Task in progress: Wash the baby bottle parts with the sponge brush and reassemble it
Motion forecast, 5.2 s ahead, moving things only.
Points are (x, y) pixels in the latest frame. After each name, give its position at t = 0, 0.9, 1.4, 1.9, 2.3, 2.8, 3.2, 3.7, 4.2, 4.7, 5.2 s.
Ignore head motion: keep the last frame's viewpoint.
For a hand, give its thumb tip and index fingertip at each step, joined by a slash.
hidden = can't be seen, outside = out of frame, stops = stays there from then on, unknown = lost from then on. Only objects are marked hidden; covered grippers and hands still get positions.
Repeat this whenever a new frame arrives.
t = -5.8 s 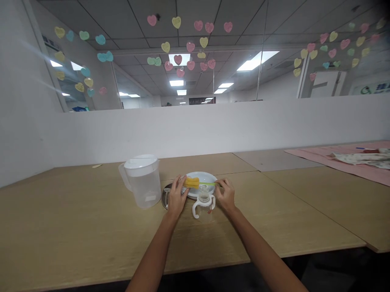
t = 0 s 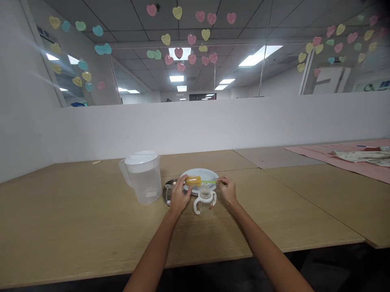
yellow sponge brush with green handle: (199, 181) (198, 181) (199, 182) (200, 181) (201, 184) (201, 184) (203, 182) (202, 183) (207, 174) (205, 179) (204, 183)
clear plastic bottle cap: (192, 181) (191, 181) (192, 182) (193, 181) (194, 185) (194, 184) (195, 183) (194, 183) (176, 184) stops
left hand: (190, 187)/(188, 176) (190, 186)/(187, 177) (191, 187)/(189, 176) (191, 188)/(189, 177) (192, 189)/(191, 179) (192, 189)/(192, 179) (193, 189)/(192, 178) (192, 188)/(192, 178) (178, 185)/(176, 176) (178, 188)/(175, 183) (175, 191)/(177, 189)
right hand: (219, 183)/(215, 183) (218, 182)/(213, 182) (218, 183)/(214, 183) (220, 182)/(216, 182) (220, 184)/(217, 184) (222, 184)/(217, 184) (223, 183)/(218, 182) (222, 183)/(217, 183) (227, 181)/(222, 181) (225, 182)/(221, 182) (222, 183)/(218, 182)

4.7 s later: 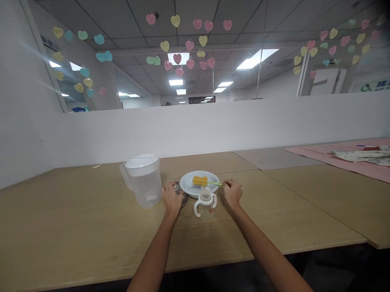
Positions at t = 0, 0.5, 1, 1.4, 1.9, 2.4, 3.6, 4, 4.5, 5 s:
left hand: (179, 191)/(176, 186) (176, 194)/(178, 191) (177, 192)/(179, 191) (178, 194)/(180, 190) (185, 188)/(187, 186) (187, 189)/(189, 188) (191, 190)/(192, 190) (191, 190)/(193, 189) (195, 193)/(195, 189) (195, 193)/(196, 189)

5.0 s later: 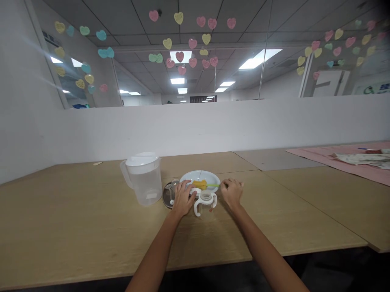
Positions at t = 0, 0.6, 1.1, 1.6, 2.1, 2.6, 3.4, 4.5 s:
clear silicone bottle nipple: (194, 190) (194, 190) (193, 191) (188, 183) (187, 180) (184, 181) (182, 181) (190, 181)
left hand: (195, 192)/(196, 188) (195, 191)/(194, 184) (196, 192)/(198, 191) (189, 185)/(189, 181) (187, 183)/(186, 179) (183, 183)/(182, 177) (182, 181)/(182, 176) (185, 185)/(188, 178)
right hand: (224, 183)/(222, 186) (225, 183)/(224, 186) (224, 182)/(223, 186) (225, 182)/(222, 182) (223, 182)/(221, 185) (221, 182)/(220, 187) (213, 183)/(219, 190) (215, 182)/(221, 187)

